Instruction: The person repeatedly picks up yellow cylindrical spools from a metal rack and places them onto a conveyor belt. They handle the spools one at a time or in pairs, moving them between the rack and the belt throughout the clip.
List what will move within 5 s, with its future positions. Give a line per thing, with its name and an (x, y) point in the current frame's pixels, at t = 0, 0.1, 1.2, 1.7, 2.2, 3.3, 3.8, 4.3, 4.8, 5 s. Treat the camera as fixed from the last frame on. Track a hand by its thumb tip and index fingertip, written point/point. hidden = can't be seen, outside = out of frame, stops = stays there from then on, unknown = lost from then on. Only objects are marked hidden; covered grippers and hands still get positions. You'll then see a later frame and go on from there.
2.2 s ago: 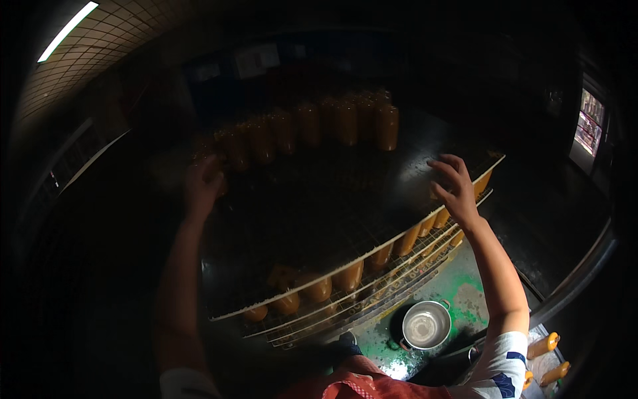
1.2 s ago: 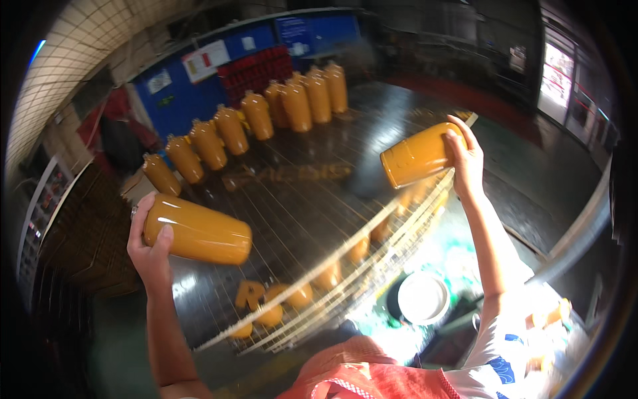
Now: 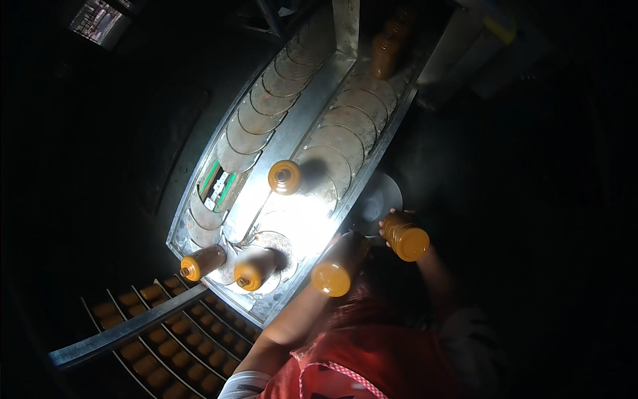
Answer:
yellow bottle: (339, 265) (342, 265) (339, 122) (339, 122) (339, 122) (339, 122) (339, 122) (339, 122) hidden hidden
yellow bottle: (404, 235) (411, 222) (387, 59) (387, 59) (387, 59) (387, 59) (387, 59) (387, 59) hidden hidden
yellow bottle: outside outside outside outside outside (313, 369) (357, 287) (297, 275) (312, 252) (356, 71)
yellow bottle: outside outside outside outside outside (349, 280) (409, 242) (373, 157) (410, 80) (355, 67)
left hand: (339, 236)/(356, 242) (321, 233)/(338, 229) outside outside outside (279, 380)/(276, 356) (347, 251)/(366, 248) (279, 271)/(272, 257) (320, 290)/(315, 282) (261, 375)/(254, 371)
right hand: (405, 210)/(394, 211) (426, 192)/(412, 189) (254, 352)/(248, 361) outside outside (360, 303)/(348, 283) (416, 220)/(402, 219) (381, 158)/(376, 138) (408, 98)/(404, 83) (364, 158)/(353, 147)

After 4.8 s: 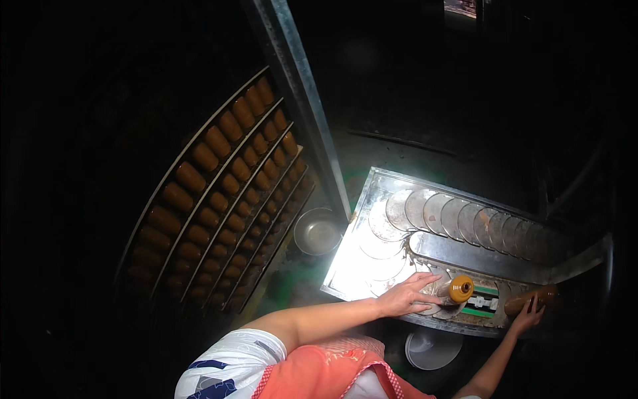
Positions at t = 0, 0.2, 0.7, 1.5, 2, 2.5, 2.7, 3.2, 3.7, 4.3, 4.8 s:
yellow bottle: (451, 289) (507, 261) (507, 261) (507, 261) (507, 261) (507, 261) (507, 261) (507, 261) hidden hidden hidden
yellow bottle: (530, 301) (527, 259) (527, 259) (527, 259) (527, 259) (527, 259) (527, 259) hidden hidden hidden hidden
yellow bottle: (88, 184) (88, 184) (88, 184) (88, 194) (78, 251) (320, 269) (389, 290) (424, 287) (421, 235) hidden hidden
yellow bottle: (131, 134) (131, 134) (131, 134) (113, 147) (203, 163) (388, 289) (421, 315) (449, 315) (448, 249) hidden hidden
left hand: (426, 309)/(439, 302) (290, 280)/(295, 272) (78, 196)/(73, 189) (86, 191)/(81, 188) (69, 245)/(67, 226) (320, 243)/(330, 241) (411, 264)/(416, 272) (445, 264)/(449, 275) (425, 240)/(432, 233) (196, 206)/(197, 197) (128, 180)/(120, 174)
right hand: (531, 302)/(539, 295) (501, 293)/(506, 283) (143, 136)/(130, 129) (115, 142)/(110, 137) (139, 161)/(149, 128) (411, 282)/(415, 273) (448, 308)/(443, 301) (469, 305)/(468, 295) (450, 241)/(457, 232) (323, 170)/(317, 158) (232, 104)/(218, 99)

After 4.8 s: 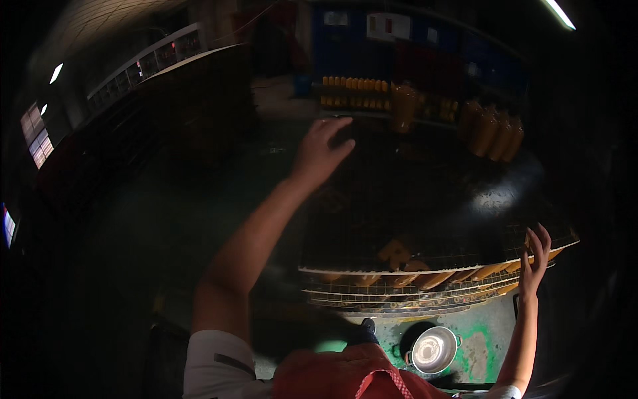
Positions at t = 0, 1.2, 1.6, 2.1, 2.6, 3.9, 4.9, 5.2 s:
yellow bottle: (403, 107) (380, 117) (269, 140) outside outside hidden hidden hidden
yellow bottle: (483, 131) (476, 144) (492, 264) outside outside hidden hidden hidden
yellow bottle: (469, 122) (469, 122) (469, 122) hidden hidden hidden (403, 91) (396, 96)
yellow bottle: (500, 137) (500, 137) (500, 137) hidden hidden hidden (439, 110) (432, 111)
left hand: (351, 144)/(348, 121) (386, 113)/(382, 93) (273, 107)/(297, 79) outside unknown
right hand: (526, 252)/(529, 231) (476, 140)/(480, 123) (531, 259)/(554, 236) unknown

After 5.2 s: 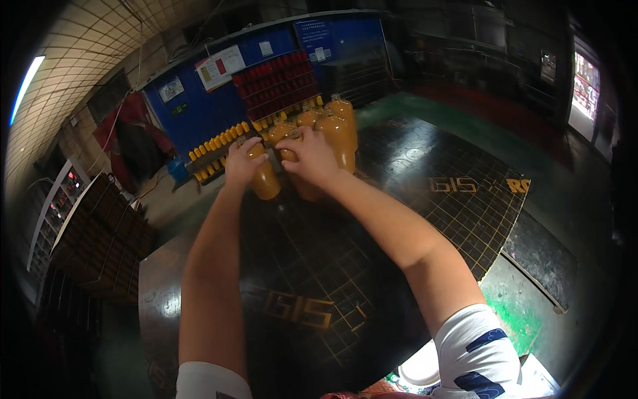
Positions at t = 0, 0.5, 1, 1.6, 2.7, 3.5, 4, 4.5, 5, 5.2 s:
yellow bottle: (260, 172) (269, 241) outside outside hidden hidden hidden hidden hidden hidden
yellow bottle: (302, 172) (418, 262) outside hidden hidden hidden hidden hidden hidden hidden
yellow bottle: (282, 136) (282, 136) (282, 136) (282, 136) (282, 136) (282, 136) (294, 150) (242, 260) hidden hidden
yellow bottle: (341, 135) (341, 135) (341, 135) (341, 135) (341, 135) (341, 135) (333, 145) (343, 291) hidden hidden
left hand: (266, 157)/(257, 140) (251, 241)/(245, 206) unknown
right hand: (286, 166)/(280, 147) (427, 301)/(452, 266) unknown

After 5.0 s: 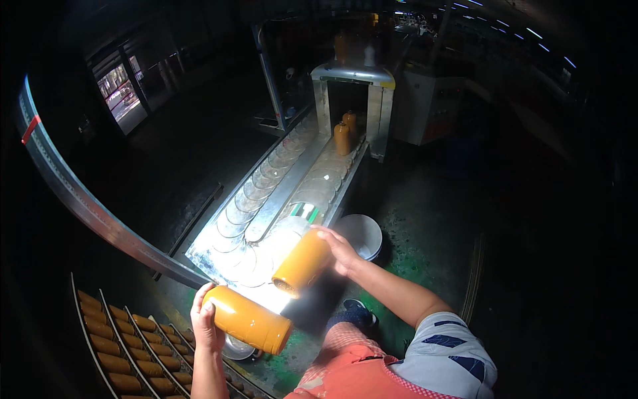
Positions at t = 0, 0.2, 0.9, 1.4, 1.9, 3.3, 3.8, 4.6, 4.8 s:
yellow bottle: (247, 319) (319, 271) (351, 234) (303, 205) (364, 119) stops
yellow bottle: (303, 261) (359, 224) (389, 177) (329, 143) (369, 122) stops
yellow bottle: hidden hidden hidden hidden hidden hidden hidden (231, 367) (315, 308)
yellow bottle: hidden hidden hidden hidden hidden hidden (82, 374) (286, 286) (353, 247)
left hand: (212, 302)/(214, 284) (297, 240)/(309, 237) (350, 210)/(357, 209) (315, 198)/(311, 188) (246, 338)/(237, 328) unknown
right hand: (320, 232)/(310, 228) (369, 215)/(359, 217) (381, 203)/(377, 201) (322, 179)/(317, 167) (341, 210)/(331, 206) unknown

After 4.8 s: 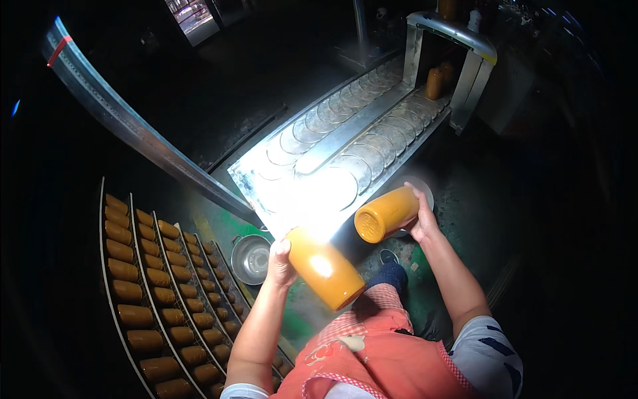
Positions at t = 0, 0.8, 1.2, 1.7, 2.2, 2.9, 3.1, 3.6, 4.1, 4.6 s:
yellow bottle: (323, 269) (394, 197) (368, 148) (396, 142) (396, 142) hidden hidden hidden hidden hidden
yellow bottle: (388, 213) (442, 185) (412, 127) (417, 120) (417, 120) hidden hidden hidden hidden hidden
black board with yellow grid and lettering: (105, 317) (105, 317) (105, 317) (105, 317) (105, 317) (123, 344) (125, 356) outside outside (460, 395)
left hand: (287, 242)/(304, 229) (400, 182)/(406, 187) (364, 156)/(359, 146) (334, 213)/(329, 202) outside outside outside outside (519, 337)/(513, 325) (537, 295)/(534, 279)
right hand: (416, 187)/(402, 183) (441, 169)/(433, 166) (418, 126)/(416, 116) (402, 130)/(397, 120) (153, 281)/(149, 267) (115, 232)/(118, 222) (122, 226)/(127, 217) (125, 222)/(125, 220) outside outside

